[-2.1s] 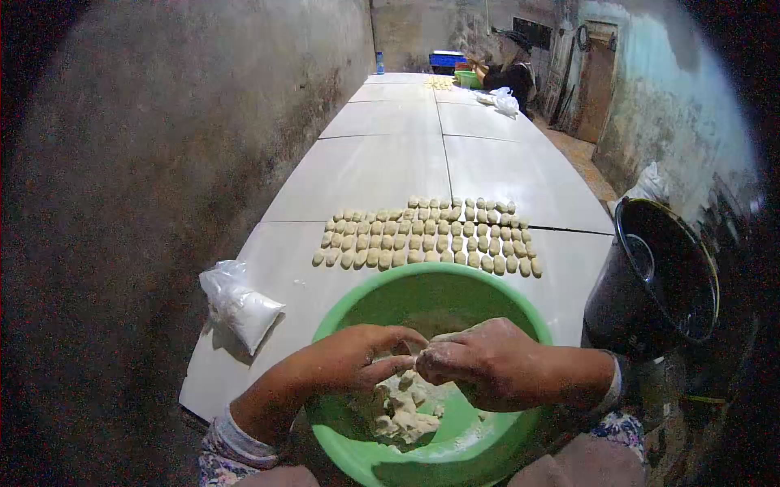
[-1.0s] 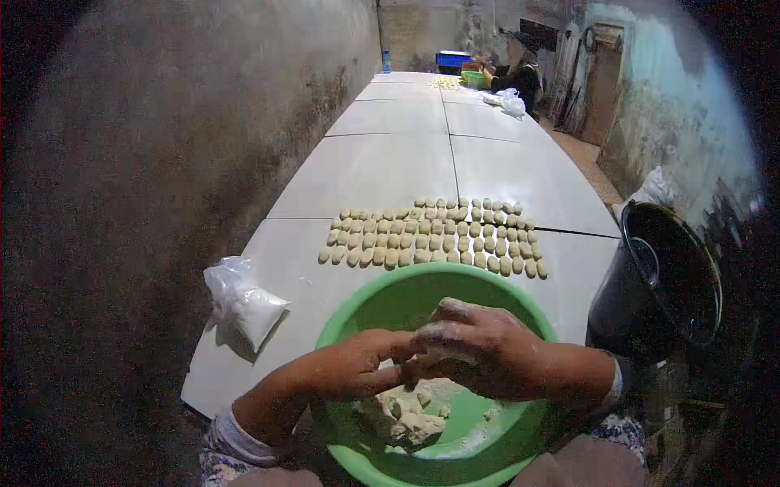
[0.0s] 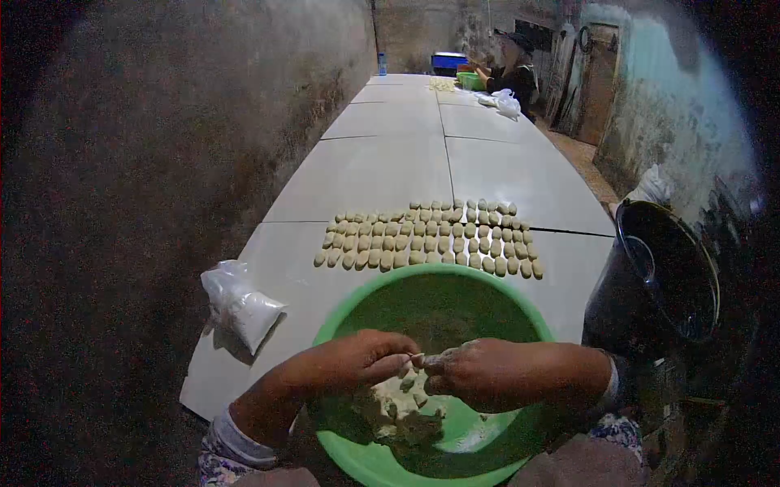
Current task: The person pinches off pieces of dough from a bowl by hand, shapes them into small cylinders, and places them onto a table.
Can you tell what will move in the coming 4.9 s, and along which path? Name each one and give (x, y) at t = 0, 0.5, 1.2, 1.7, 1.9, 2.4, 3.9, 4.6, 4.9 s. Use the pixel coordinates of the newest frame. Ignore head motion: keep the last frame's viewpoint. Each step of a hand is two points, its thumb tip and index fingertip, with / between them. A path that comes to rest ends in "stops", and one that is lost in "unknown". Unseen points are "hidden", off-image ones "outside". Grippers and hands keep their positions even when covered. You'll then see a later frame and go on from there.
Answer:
left hand: (407, 359)/(413, 357) (407, 369)/(417, 365) (406, 356)/(401, 359) (406, 341)/(393, 351) (396, 329)/(375, 348) (400, 323)/(401, 337) (408, 373)/(403, 380) (413, 372)/(425, 368) (408, 348)/(411, 360)
right hand: (449, 387)/(434, 380) (431, 367)/(412, 343) (453, 391)/(450, 383) (457, 403)/(446, 399) (449, 404)/(443, 393) (450, 398)/(441, 385) (433, 376)/(401, 357) (434, 373)/(420, 351) (427, 364)/(416, 341)

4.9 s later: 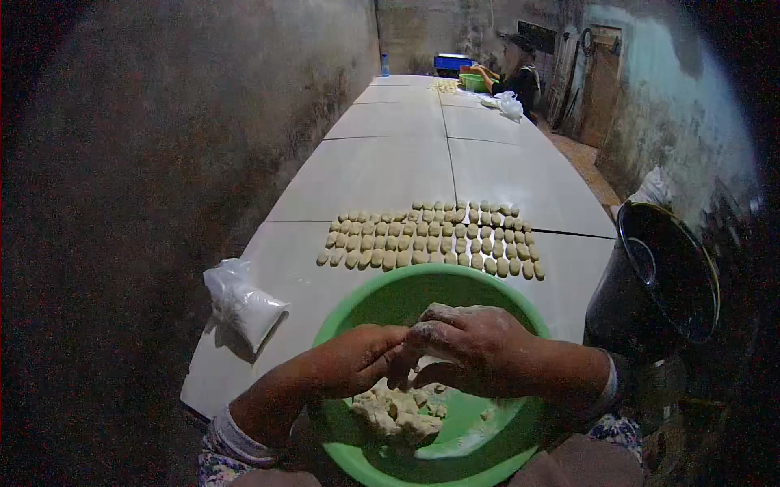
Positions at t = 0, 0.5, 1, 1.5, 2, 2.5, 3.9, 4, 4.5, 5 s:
left hand: (411, 346)/(414, 359) (420, 359)/(420, 358) (412, 354)/(418, 359) (412, 343)/(402, 366) (416, 357)/(420, 360) (424, 360)/(415, 372) (418, 352)/(422, 356) (422, 361)/(428, 356) (416, 345)/(416, 357) (420, 350)/(411, 363)
right hand: (430, 362)/(419, 339) (441, 363)/(427, 340) (436, 349)/(430, 342) (435, 336)/(428, 320) (431, 350)/(424, 339) (426, 359)/(427, 348) (425, 345)/(432, 331) stops

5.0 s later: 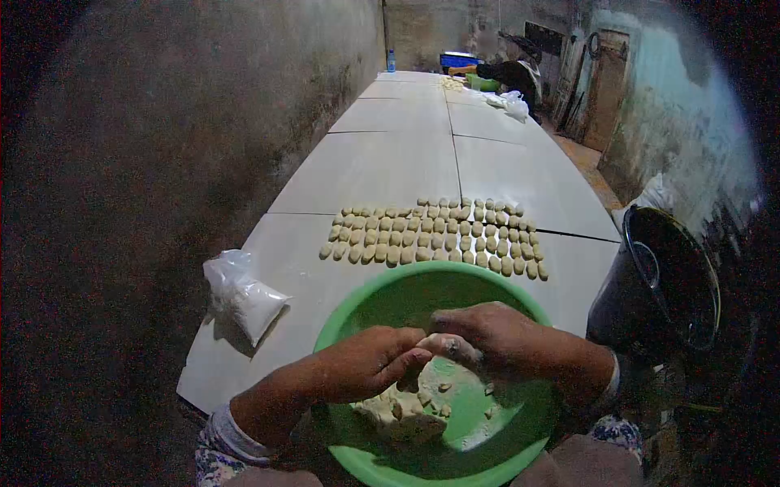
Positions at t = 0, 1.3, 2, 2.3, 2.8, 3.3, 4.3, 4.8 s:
small dough piece: (425, 342) (524, 180) (533, 206) (530, 213) stops
large dough lump: (401, 416) (401, 416) (401, 416) (401, 416) (401, 416) (388, 437) (427, 435) (427, 435)
left hand: (428, 348)/(416, 361) (373, 270)/(373, 260) (367, 263)/(368, 249) (368, 262)/(372, 256) (378, 292)/(384, 266) (380, 339)/(402, 320) outside outside
right hand: (432, 347)/(439, 334) (519, 172)/(526, 168) (530, 200)/(534, 202) (536, 203)/(539, 188) (472, 221)/(464, 203) (405, 469)/(394, 454) outside/(433, 471) outside/(451, 486)

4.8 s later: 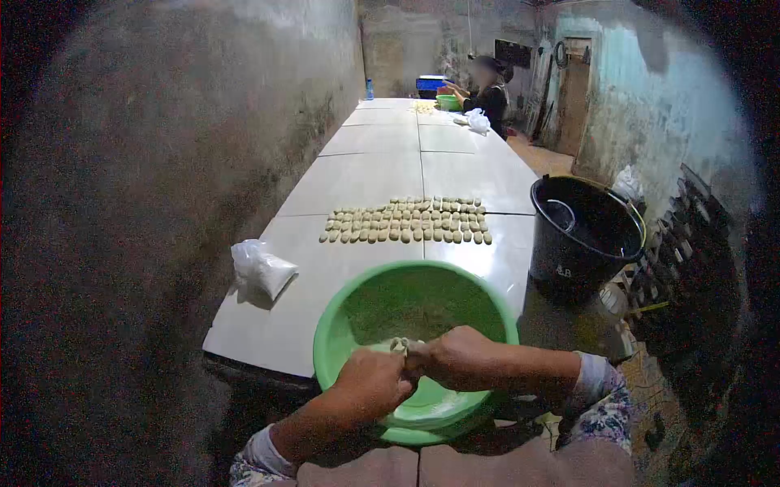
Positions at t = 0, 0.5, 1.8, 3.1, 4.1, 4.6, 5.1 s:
small dough piece: (400, 348) (405, 339) hidden (401, 254) (410, 264) (410, 258) (410, 252)
left hand: (412, 379)/(398, 368) (392, 348)/(387, 347) (404, 321)/(403, 311) (405, 265)/(410, 273) (411, 257)/(406, 271) (413, 273)/(413, 284) (411, 247)/(414, 263)
right hand: (421, 366)/(419, 360) (437, 340)/(439, 338) (446, 271)/(425, 263) (413, 255)/(411, 240) (423, 257)/(418, 258) (419, 278)/(422, 272) (441, 282)/(430, 278)

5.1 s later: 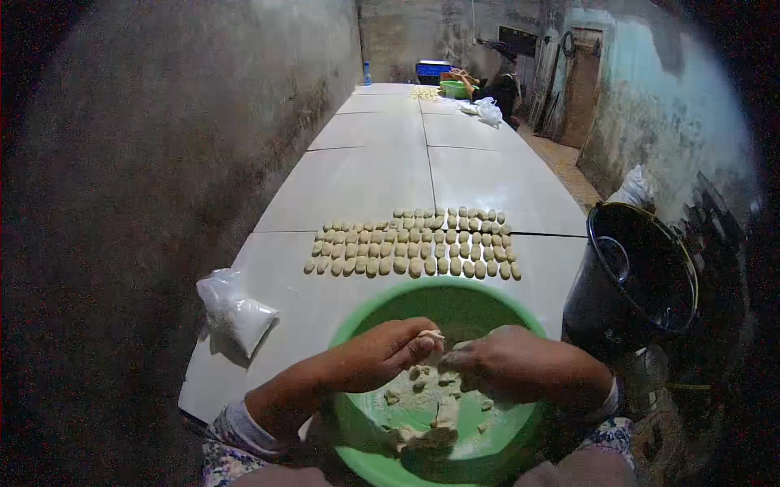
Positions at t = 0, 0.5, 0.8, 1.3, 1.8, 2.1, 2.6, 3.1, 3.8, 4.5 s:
left hand: (435, 335)/(435, 345) (434, 342)/(435, 366) (434, 363)/(433, 375) (421, 317)/(413, 339) (414, 324)/(426, 332) (401, 292)/(413, 312) (409, 302)/(423, 299) (425, 328)/(439, 305) (434, 345)/(443, 349) (428, 338)/(431, 366)
right hand: (472, 375)/(456, 366) (456, 360)/(446, 347) (447, 369)/(451, 360) (453, 379)/(452, 377) (452, 377)/(451, 371) (449, 369)/(451, 364) (450, 350)/(452, 343) (443, 341)/(437, 330) (440, 353)/(436, 336) (448, 349)/(440, 338)

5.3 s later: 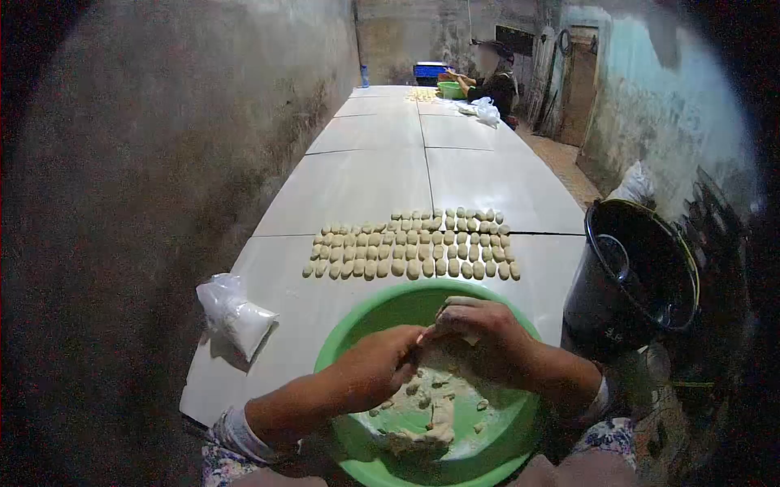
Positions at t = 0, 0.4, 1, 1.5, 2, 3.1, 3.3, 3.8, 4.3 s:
small dough piece: hidden (419, 329) (413, 324) hidden hidden hidden hidden (424, 432) (433, 430)
left hand: (418, 359)/(427, 342) (421, 330)/(413, 357) (420, 357)/(429, 338) (426, 386)/(439, 378) (426, 369)/(430, 372) (415, 425)/(424, 395) (435, 477)/(444, 438) (428, 445)/(436, 437) (431, 452)/(433, 441)
right hand: (437, 344)/(435, 333) (441, 312)/(432, 322) (431, 347)/(431, 347) (437, 360)/(437, 351) (432, 359)/(432, 358) (445, 414)/(444, 398) (451, 448)/(444, 440) (445, 453)/(438, 443) (437, 441)/(438, 433)

